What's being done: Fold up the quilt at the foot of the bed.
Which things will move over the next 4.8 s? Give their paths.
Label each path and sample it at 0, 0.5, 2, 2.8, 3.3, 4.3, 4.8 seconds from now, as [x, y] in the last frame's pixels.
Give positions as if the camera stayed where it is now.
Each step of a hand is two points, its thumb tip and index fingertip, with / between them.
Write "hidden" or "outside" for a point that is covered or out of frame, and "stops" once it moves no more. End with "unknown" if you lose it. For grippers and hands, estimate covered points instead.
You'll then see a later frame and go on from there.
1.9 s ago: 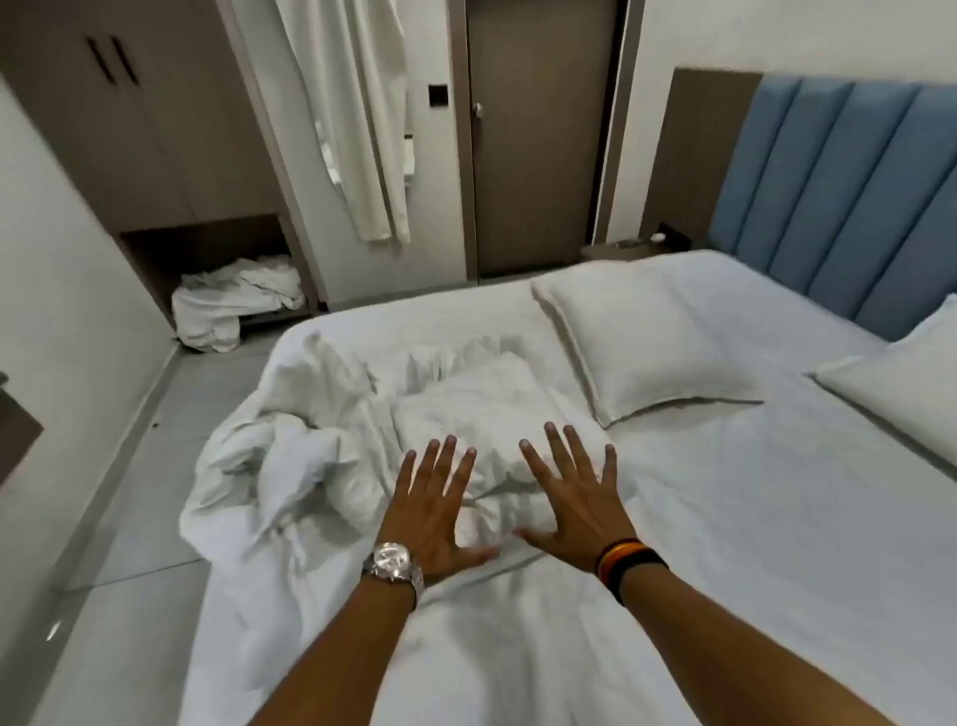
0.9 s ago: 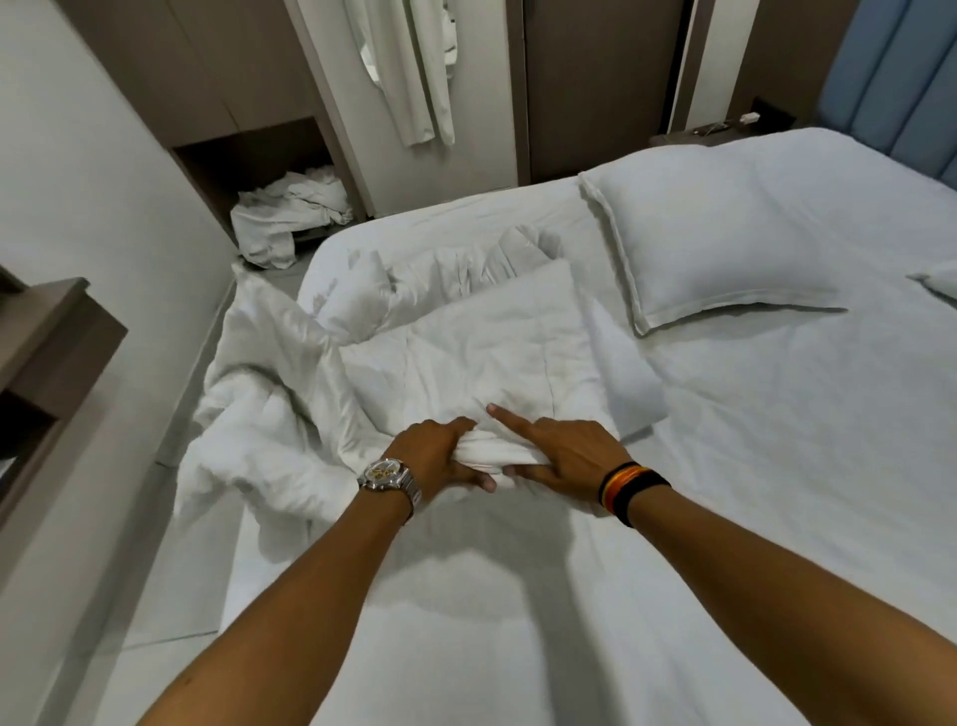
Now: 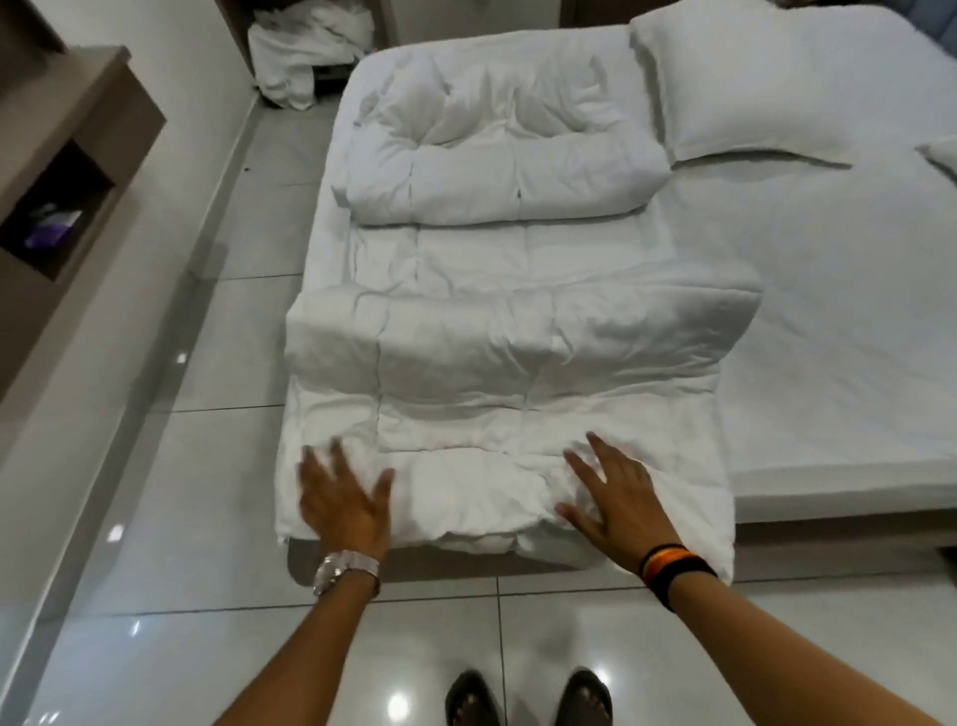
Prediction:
white quilt: [508, 322] [493, 331] [545, 335] [482, 305] [459, 271] [437, 175] [417, 120]
left hand: [395, 466]/[337, 444] [370, 454]/[325, 442] [611, 486]/[589, 442] [353, 453]/[301, 440] [366, 304]/[333, 312] [370, 243]/[361, 242] [349, 85]/[346, 120]
right hand: [560, 507]/[569, 456] [446, 490]/[455, 434] [738, 580]/[794, 559] [381, 456]/[411, 414] [386, 337]/[423, 310] [392, 185]/[422, 175] [380, 96]/[410, 82]

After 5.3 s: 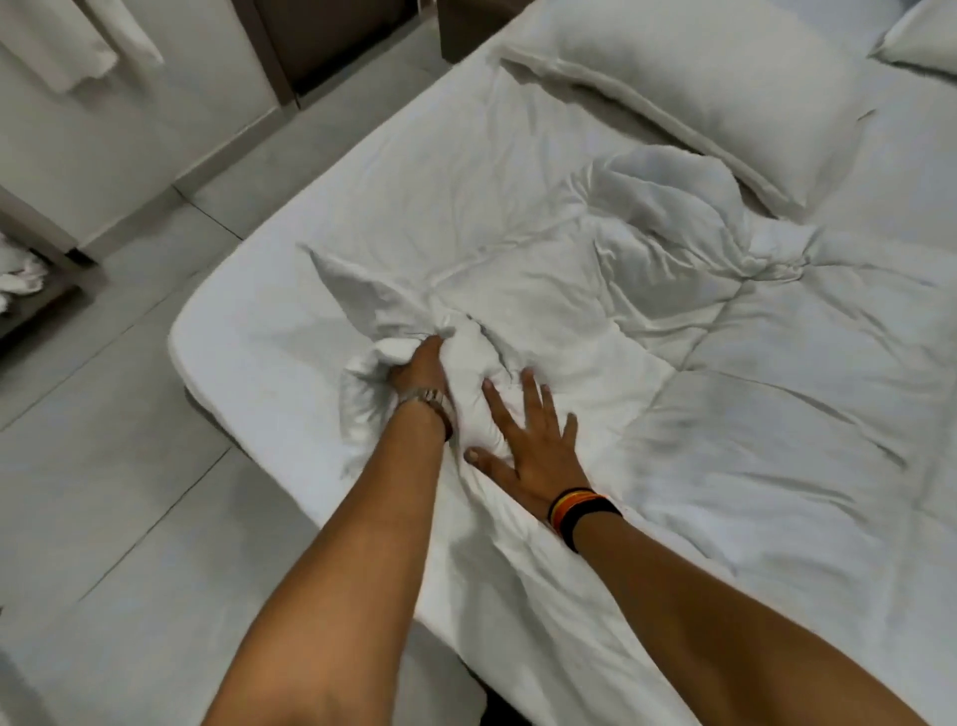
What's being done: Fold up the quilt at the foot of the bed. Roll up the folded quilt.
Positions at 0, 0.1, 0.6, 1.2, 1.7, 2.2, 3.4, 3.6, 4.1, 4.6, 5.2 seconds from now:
white quilt: [703, 449] [658, 429] [514, 365] [396, 274] [367, 269] [356, 235] [377, 179] [367, 181] [292, 187] [345, 219] [337, 203]
left hand: [440, 334]/[433, 347] [370, 293]/[364, 309] [197, 259]/[118, 309] [257, 183]/[223, 127] [279, 159]/[265, 128] [369, 117]/[392, 58] [343, 118]/[383, 88] [293, 173]/[344, 169] [196, 251]/[235, 256] [303, 147]/[325, 152] [353, 130]/[375, 172]
right hand: [467, 449]/[491, 381] [410, 414]/[436, 338] [324, 321]/[355, 269] [281, 212]/[317, 180] [305, 188]/[347, 173] [347, 165]/[387, 162] [264, 183]/[289, 211] [200, 259]/[201, 299] [137, 263]/[134, 302] [156, 273]/[148, 305] [179, 269]/[195, 318]

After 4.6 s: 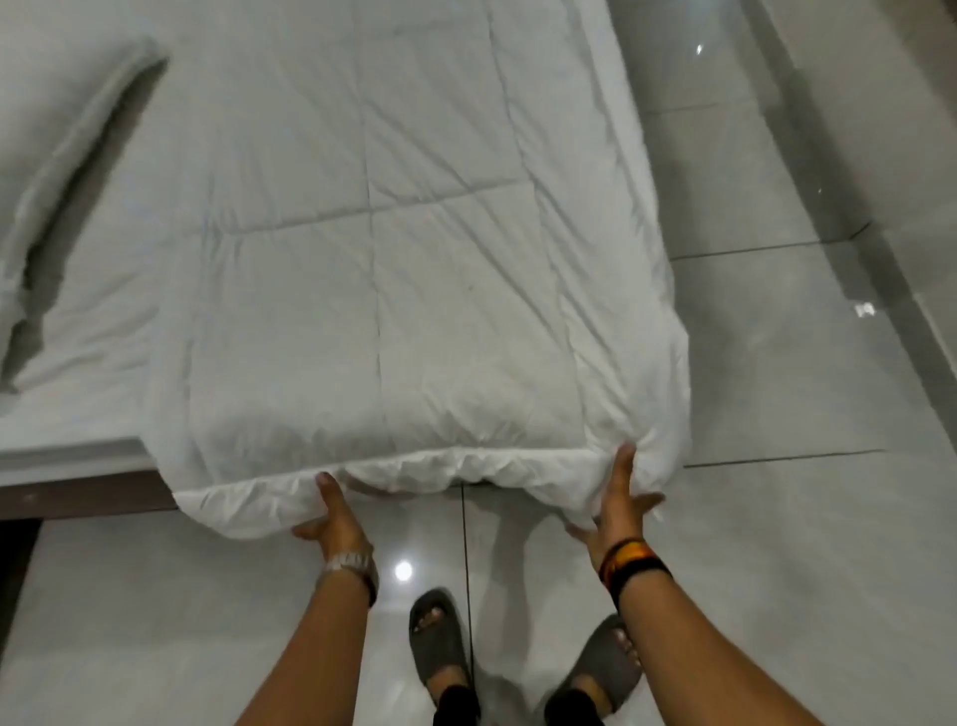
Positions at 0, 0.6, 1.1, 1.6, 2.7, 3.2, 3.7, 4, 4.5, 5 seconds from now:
white quilt: [404, 225] [382, 304] [329, 222] outside [323, 65] [345, 98] [293, 123] [300, 262] outside [313, 68]
left hand: [321, 468]/[294, 522] [247, 436]/[286, 433] [124, 492]/[193, 485] [12, 142]/[11, 208] [151, 187]/[100, 241] [260, 201]/[204, 274] [183, 323]/[107, 332] [169, 517]/[86, 524] [47, 69]/outside [243, 129]/[151, 222]
right hand: [630, 440]/[664, 493] [601, 398]/[621, 434] [573, 485]/[678, 537] [473, 22]/outside [493, 169]/[599, 173] [491, 184]/[591, 197] [491, 281]/[608, 272] [524, 479]/[687, 472] outside [431, 94]/[558, 122]

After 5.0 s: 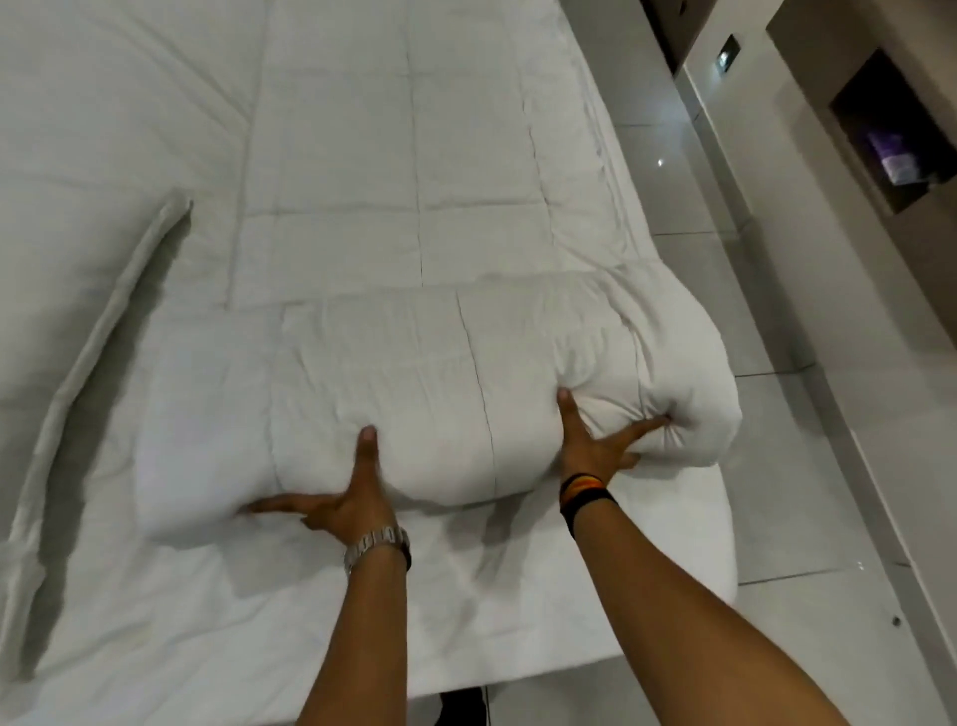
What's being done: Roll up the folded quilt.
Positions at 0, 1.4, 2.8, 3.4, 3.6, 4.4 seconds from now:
white quilt: [441, 352] [511, 577] [483, 629] [487, 691] [456, 464] [436, 316]
left hand: [373, 422]/[253, 504] [279, 634]/[126, 571] outside outside/[140, 680] [277, 546]/[182, 504] [354, 388]/[243, 431]
right hand: [558, 388]/[668, 416] [711, 491]/[752, 419] [622, 706]/[714, 675] [697, 598]/[780, 548] [648, 468]/[708, 433] [526, 348]/[615, 374]

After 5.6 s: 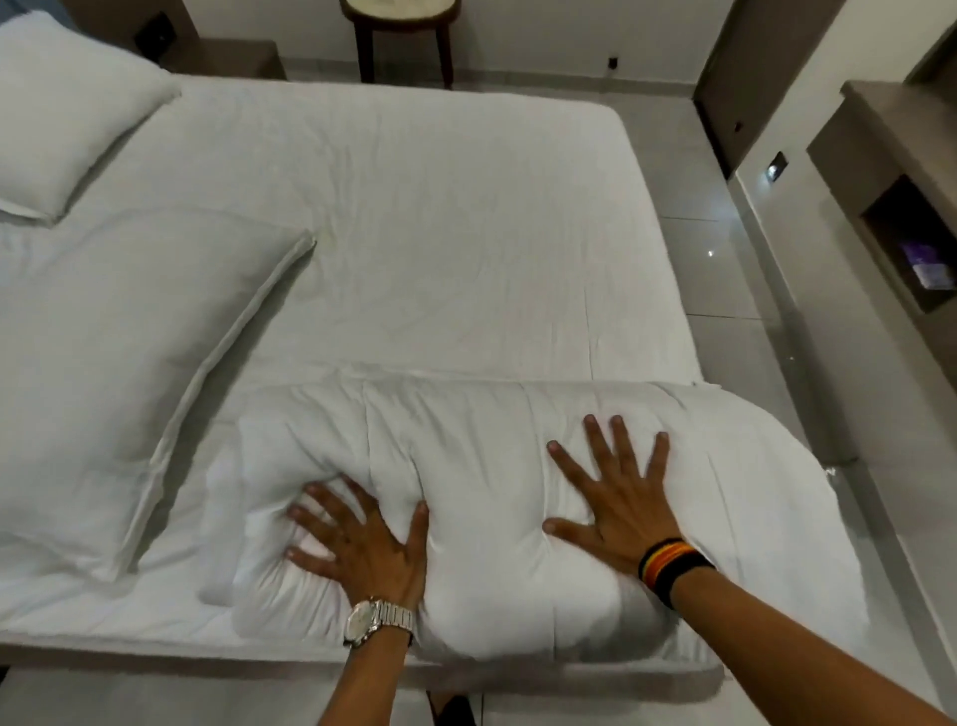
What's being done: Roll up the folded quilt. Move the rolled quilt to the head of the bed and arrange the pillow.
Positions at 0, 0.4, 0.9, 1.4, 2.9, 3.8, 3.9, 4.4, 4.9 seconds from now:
white quilt: [531, 516] [529, 454] [556, 476] [543, 476] outside outside outside outside outside
left hand: [426, 502]/[348, 477] [446, 418]/[396, 390] [398, 443]/[337, 440] [495, 544]/[436, 604] outside outside outside outside outside
right hand: [544, 523]/[556, 447] [542, 417]/[563, 379] [551, 447]/[566, 396] [498, 397]/[464, 346] outside/[23, 212] outside outside outside [48, 360]/[135, 351]

